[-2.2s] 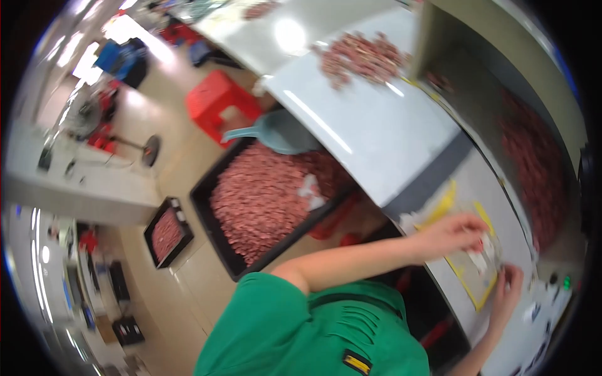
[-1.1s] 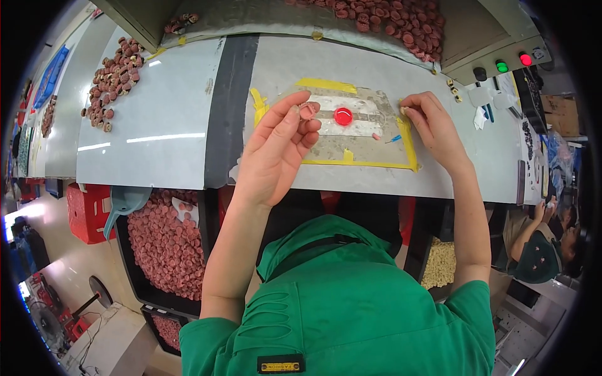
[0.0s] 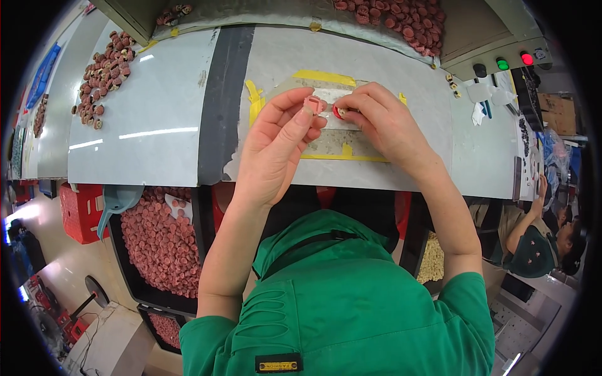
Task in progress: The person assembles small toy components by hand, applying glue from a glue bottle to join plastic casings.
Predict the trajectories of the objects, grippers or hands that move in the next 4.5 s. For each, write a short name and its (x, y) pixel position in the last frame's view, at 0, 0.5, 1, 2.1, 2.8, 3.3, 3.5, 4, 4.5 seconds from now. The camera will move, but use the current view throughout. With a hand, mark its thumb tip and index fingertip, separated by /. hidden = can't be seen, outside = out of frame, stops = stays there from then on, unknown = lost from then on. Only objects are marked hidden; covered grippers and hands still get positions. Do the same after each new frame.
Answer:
pink plastic toy cap: (313, 105) (321, 113) (330, 121) (355, 131) hidden hidden hidden hidden hidden
cream and black toy head: (341, 112) (338, 115) (339, 123) (358, 132) hidden hidden hidden hidden hidden
pink plastic toy cap: hidden hidden hidden hidden hidden (329, 12) (283, 46) (256, 70) (315, 103)
cream and black toy head: hidden hidden hidden hidden (449, 98) (417, 96) (416, 96) (342, 107) (344, 110)
pink plastic toy cap: hidden hidden hidden hidden hidden (332, 13) (285, 47) (267, 72) (270, 74)
right hand: (351, 117)/(350, 106) (352, 119)/(344, 106) (332, 135)/(336, 111) (369, 137)/(354, 123) (451, 106)/(454, 97) (426, 102)/(420, 94) (424, 101)/(419, 93) (353, 113)/(347, 101) (358, 119)/(349, 105)

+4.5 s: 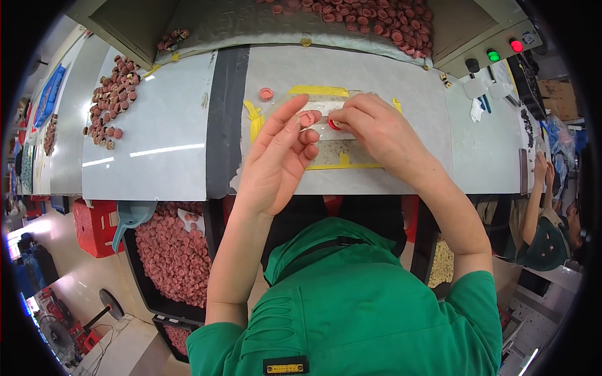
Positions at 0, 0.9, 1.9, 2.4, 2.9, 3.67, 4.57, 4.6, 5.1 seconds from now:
pink plastic toy cap: (307, 118) (314, 124) (323, 128) (334, 135) (340, 144) hidden (140, 99) stops
cream and black toy head: (337, 122) (330, 116) (325, 130) (337, 138) (341, 146) hidden hidden hidden hidden
pink plastic toy cap: (266, 94) (266, 94) (266, 94) (266, 94) (266, 94) (266, 94) (255, 88) (261, 92) (312, 124)
cream and black toy head: hidden hidden hidden hidden hidden hidden (395, 102) (395, 102) (405, 91)
left hand: (293, 124)/(306, 100) (304, 129)/(311, 110) (308, 130)/(326, 123) (310, 131)/(313, 108) (339, 134)/(337, 109) (297, 157)/(293, 132) (266, 98)/(263, 73) (273, 103)/(271, 77) (316, 130)/(317, 107)
right hand: (352, 129)/(341, 117) (346, 122)/(333, 107) (335, 139)/(329, 123) (330, 151)/(327, 131) (351, 159)/(342, 138) (394, 130)/(387, 122) (402, 110)/(403, 101) (402, 110)/(404, 101) (408, 98)/(415, 90)

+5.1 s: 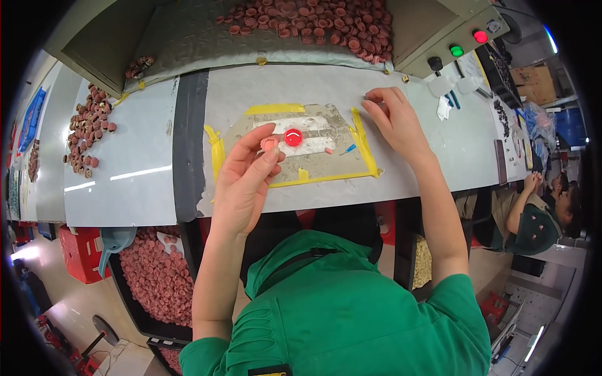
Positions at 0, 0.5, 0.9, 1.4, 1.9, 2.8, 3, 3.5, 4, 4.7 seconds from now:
pink plastic toy cap: (269, 144) (270, 141) (265, 143) (264, 141) (263, 140) (277, 144) (281, 147) (297, 158) (311, 168) hidden
cream and black toy head: (365, 99) (361, 106) (302, 135) (291, 138) (292, 138) (290, 141) (293, 145) (300, 156) (306, 166) hidden
left hand: (272, 151)/(273, 127) (260, 147)/(270, 123) (253, 148)/(263, 128) (251, 146)/(262, 124) (251, 146)/(261, 124) (277, 154)/(277, 132) (280, 156)/(278, 129) (306, 161)/(301, 127) (300, 157)/(306, 130) (169, 118)/(169, 103)
right hand: (368, 106)/(376, 96) (378, 106)/(374, 98) (318, 138)/(315, 127) (310, 141)/(300, 133) (310, 145)/(303, 136) (295, 151)/(290, 138) (295, 155)/(291, 138) (305, 178)/(304, 160) (321, 169)/(304, 161) (414, 97)/(413, 83)

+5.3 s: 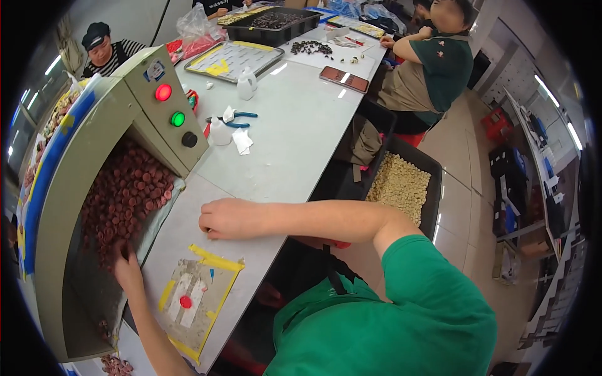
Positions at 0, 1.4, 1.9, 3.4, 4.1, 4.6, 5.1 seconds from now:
cream and black toy head: hidden hidden (182, 312) (175, 322) (179, 335) (180, 333) hidden
left hand: (130, 245)/(125, 240) (177, 340)/(164, 322) (173, 335)/(165, 319) (175, 333)/(172, 317) (183, 333)/(178, 322) (184, 331)/(167, 314) (197, 328)/(178, 306)
right hand: (216, 239)/(212, 230) (216, 240)/(212, 235) (194, 299)/(187, 299) (184, 314)/(177, 311) (189, 323)/(181, 325) (194, 331)/(179, 325) (209, 331)/(193, 327)

